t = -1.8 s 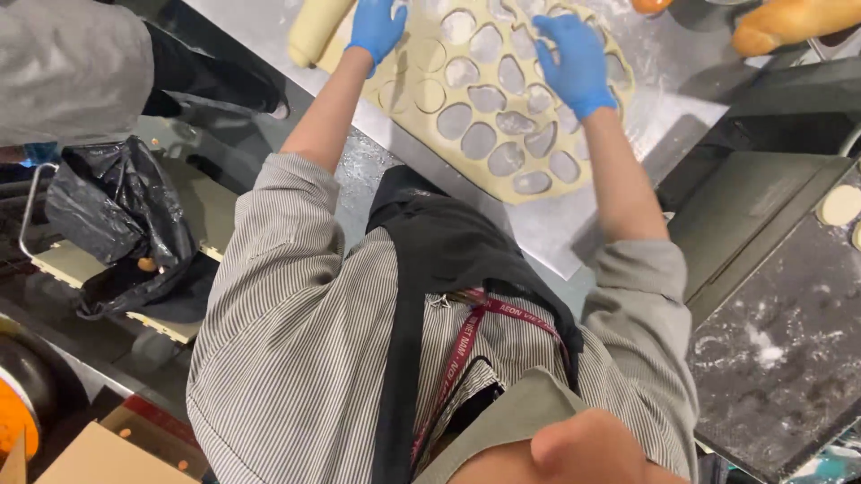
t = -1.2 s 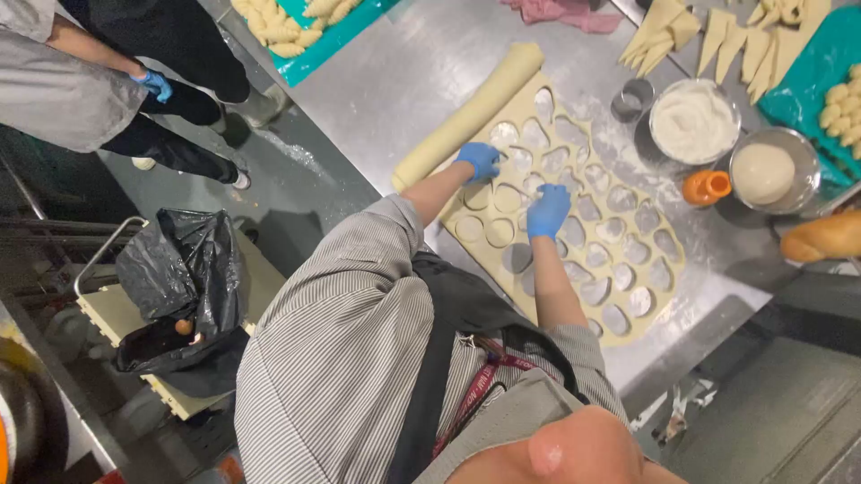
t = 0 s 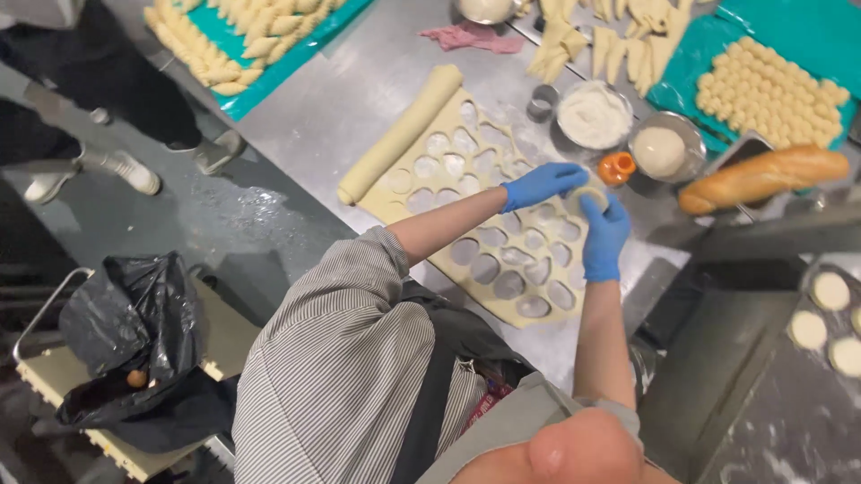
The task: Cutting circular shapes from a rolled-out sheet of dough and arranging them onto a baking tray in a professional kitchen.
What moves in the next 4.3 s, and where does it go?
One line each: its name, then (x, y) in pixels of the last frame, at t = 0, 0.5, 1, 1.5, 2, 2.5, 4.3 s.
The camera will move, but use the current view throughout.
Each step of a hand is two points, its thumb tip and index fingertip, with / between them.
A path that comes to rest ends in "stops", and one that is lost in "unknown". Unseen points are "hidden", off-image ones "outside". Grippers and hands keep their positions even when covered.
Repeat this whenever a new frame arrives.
dough round: (589, 202) (851, 365) (774, 313) (761, 324) (733, 317) stops
dough round: hidden outside (829, 350) (824, 348) (766, 333) stops
left hand: (583, 176)/(580, 187) (594, 183)/(600, 185) (742, 310)/(759, 285) (742, 335)/(770, 295) (550, 195)/(556, 183) (383, 164)/(384, 158) (607, 183)/(619, 182)
right hand: (584, 201)/(587, 197) (841, 354)/(848, 356) (801, 337)/(813, 339) (761, 349)/(821, 337) (761, 315)/(789, 308) (462, 189)/(460, 175) unknown

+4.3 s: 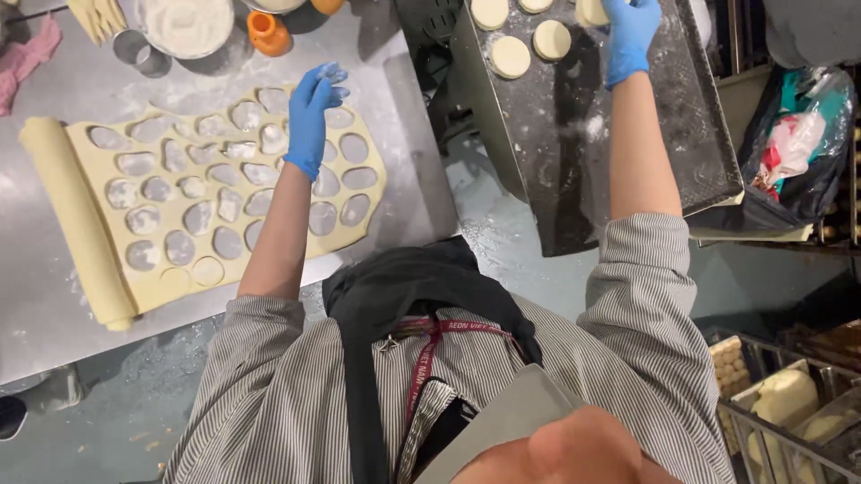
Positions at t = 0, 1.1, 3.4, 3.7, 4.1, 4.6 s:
dough round: hidden hidden hidden (527, 112) (526, 112) (510, 133)
dough round: hidden hidden hidden (560, 98) (577, 89) (545, 118)

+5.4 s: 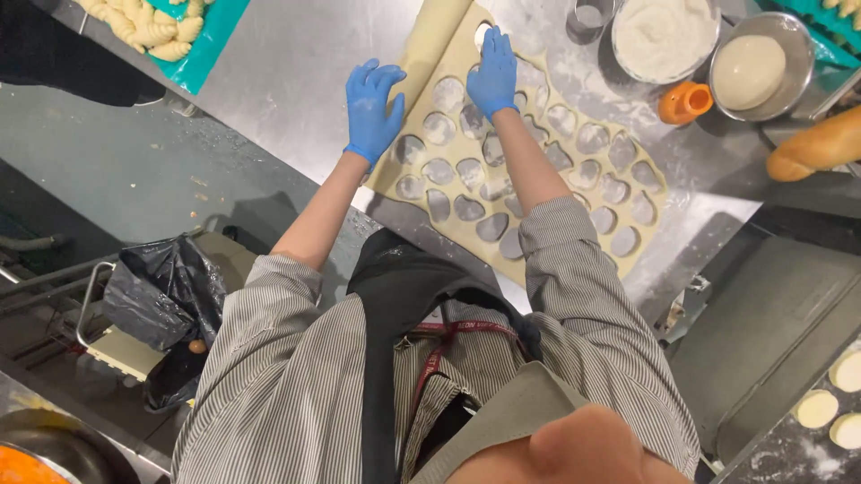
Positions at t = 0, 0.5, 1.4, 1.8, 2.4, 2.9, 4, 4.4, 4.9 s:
rolled dough sheet: (457, 121) (439, 98) (410, 61) (402, 62) (411, 40) (411, 59) (515, 97) stops
dough scrap lattice: hidden hidden hidden (553, 132) (555, 133) (579, 149) (756, 286) (731, 248) (828, 181)
left hand: (401, 96)/(402, 75) (478, 26)/(477, 14) (447, 49)/(458, 31) (425, 76)/(431, 70) (406, 121)/(416, 104) (422, 119)/(421, 104) (535, 208)/(546, 161) (548, 213)/(542, 167) (554, 218)/(536, 169)
right hand: (466, 76)/(489, 28) (496, 51)/(497, 58) (460, 74)/(461, 72) (429, 95)/(437, 80) (420, 132)/(422, 109) (563, 166)/(561, 159) (724, 287)/(776, 266) (676, 248)/(709, 223) (775, 185)/(825, 167)

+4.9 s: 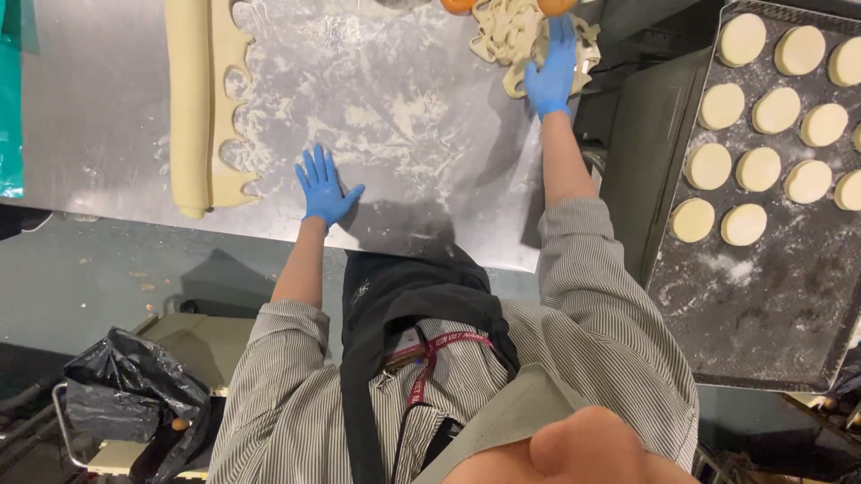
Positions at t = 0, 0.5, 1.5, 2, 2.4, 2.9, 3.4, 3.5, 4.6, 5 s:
rolled dough sheet: (199, 101) (199, 101) (199, 101) (199, 101) (199, 101) (199, 101) (180, 129) (179, 135) (179, 124) (156, 114)
dough scrap lattice: (527, 38) (504, 33) (510, 71) stops
left hand: (363, 187)/(324, 151) (363, 185)/(324, 148) (360, 199)/(325, 164) (352, 196)/(319, 165) (342, 188)/(314, 161) (250, 148)/(226, 127) (198, 195)/(161, 161) (198, 193)/(159, 159) (218, 111)/(163, 75) (168, 43)/(146, 18)
right hand: (530, 57)/(554, 19) (551, 35)/(558, 20) (376, 124)/(371, 79) (338, 161)/(311, 123) (415, 181)/(437, 143) (312, 138)/(323, 103) unknown

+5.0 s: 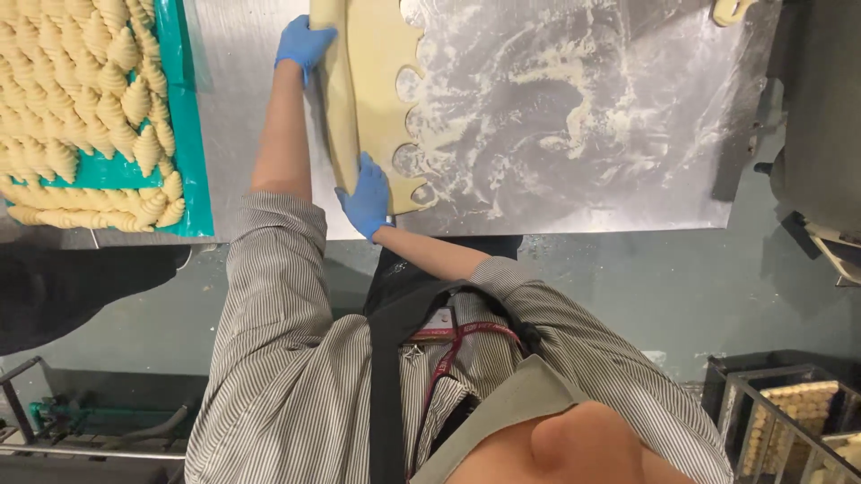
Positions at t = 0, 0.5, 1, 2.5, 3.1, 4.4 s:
rolled dough sheet: (357, 101) (391, 102) (644, 110) (611, 68) (629, 60) (609, 80)
left hand: (348, 37)/(323, 20) (407, 30)/outside unknown
right hand: (335, 187)/(359, 144) (381, 179)/(395, 144) (602, 210)/(641, 164) (684, 79)/(717, 26) (695, 78)/(722, 29) (691, 77)/(711, 36)

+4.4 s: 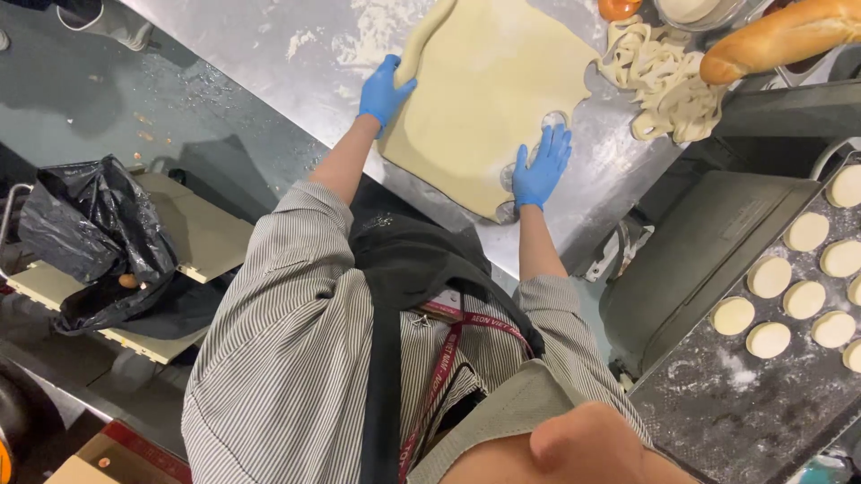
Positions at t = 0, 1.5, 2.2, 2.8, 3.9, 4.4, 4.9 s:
rolled dough sheet: (478, 108) (481, 99) (477, 77) (511, 101) (529, 95) (537, 89) (537, 87)
left hand: (412, 79)/(395, 62) (402, 123)/(399, 78) (367, 119)/(364, 73) (491, 124)/(503, 75) (480, 174)/(462, 141) (506, 140)/(492, 101) (507, 173)/(510, 138)
right hand: (522, 145)/(550, 123) (457, 181)/(494, 160) (400, 20)/outside (511, 186)/(550, 170) (590, 24)/(601, 23) (640, 30)/(648, 26) unknown

